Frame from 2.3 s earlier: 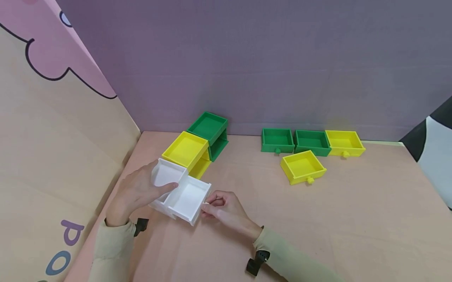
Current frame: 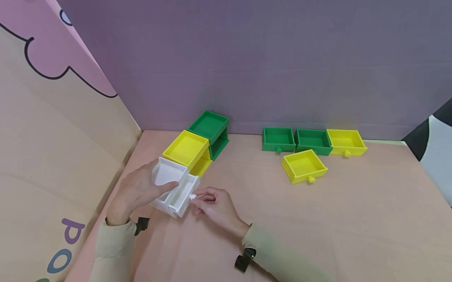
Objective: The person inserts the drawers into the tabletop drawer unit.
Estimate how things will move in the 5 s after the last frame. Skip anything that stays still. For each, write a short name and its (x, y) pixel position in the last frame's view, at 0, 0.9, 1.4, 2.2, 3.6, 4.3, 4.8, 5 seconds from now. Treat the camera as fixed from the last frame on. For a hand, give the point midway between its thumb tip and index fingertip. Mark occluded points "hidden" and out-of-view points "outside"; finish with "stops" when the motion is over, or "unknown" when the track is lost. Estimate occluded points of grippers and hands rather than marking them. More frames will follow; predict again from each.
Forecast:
left hand: (181, 172) (182, 172) (182, 173) (182, 173) (199, 152) stops
right hand: (202, 196) (197, 192) (195, 190) (199, 193) (266, 177) (307, 170) (324, 172) (321, 174)

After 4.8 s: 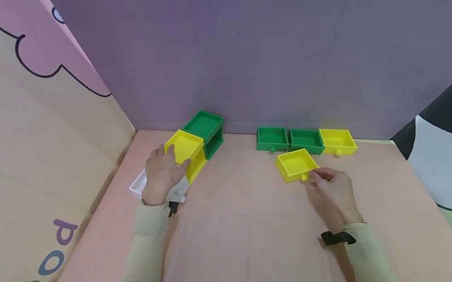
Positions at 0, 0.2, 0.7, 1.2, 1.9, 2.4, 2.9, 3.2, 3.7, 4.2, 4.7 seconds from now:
yellow drawer: (297, 164) (297, 164) (297, 164) (297, 164) (297, 163) (294, 164) (291, 163) (286, 163) (279, 165) (263, 168) (248, 168)
right hand: (316, 170) (314, 173) (309, 176) (309, 177) (308, 176) (307, 175) (306, 174) (301, 174) (293, 175) (281, 177) (267, 178)

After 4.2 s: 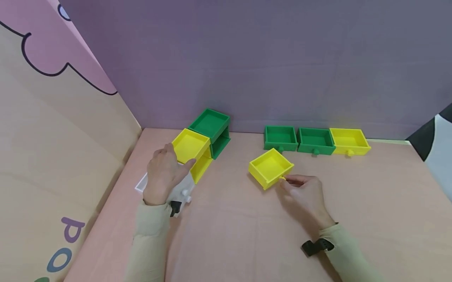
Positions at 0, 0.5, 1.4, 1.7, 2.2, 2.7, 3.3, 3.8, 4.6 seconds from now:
yellow drawer: (270, 168) (256, 169) (230, 171) (226, 172) (219, 171) (214, 172) (211, 171) stops
right hand: (289, 178) (275, 179) (249, 179) (246, 178) (239, 177) (235, 177) (233, 176) (229, 175) (228, 175)

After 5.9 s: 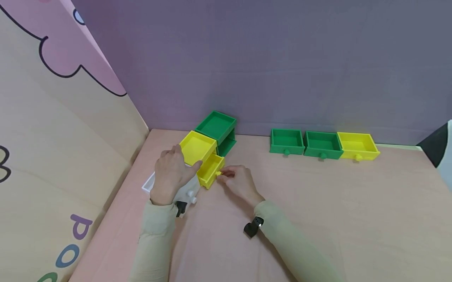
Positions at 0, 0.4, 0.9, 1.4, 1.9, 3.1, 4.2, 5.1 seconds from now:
right hand: (227, 174) (224, 172) (223, 170) (222, 170) (223, 170) (251, 172) (300, 166) (346, 162)

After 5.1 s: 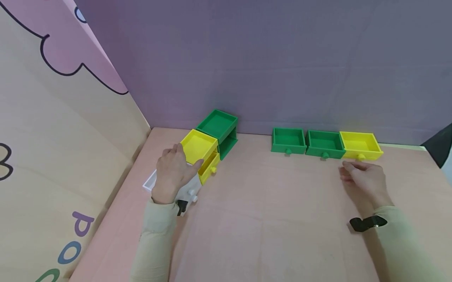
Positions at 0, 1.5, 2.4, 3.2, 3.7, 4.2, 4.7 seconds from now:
yellow drawer: (361, 145) (361, 144) (364, 148) (366, 156) (372, 153) (366, 149) (344, 154)
right hand: (349, 162) (367, 160) (368, 162) (374, 168) (382, 166) (378, 161) (363, 164)

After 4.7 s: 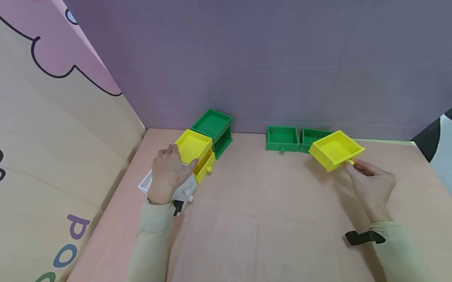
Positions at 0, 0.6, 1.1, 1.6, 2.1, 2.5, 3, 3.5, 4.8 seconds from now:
yellow drawer: (336, 150) (312, 156) (293, 160) (275, 163) (261, 164) (248, 165) (235, 166) (224, 166) (216, 167)
right hand: (355, 160) (330, 165) (312, 167) (295, 170) (281, 171) (270, 171) (256, 171) (245, 170) (236, 171)

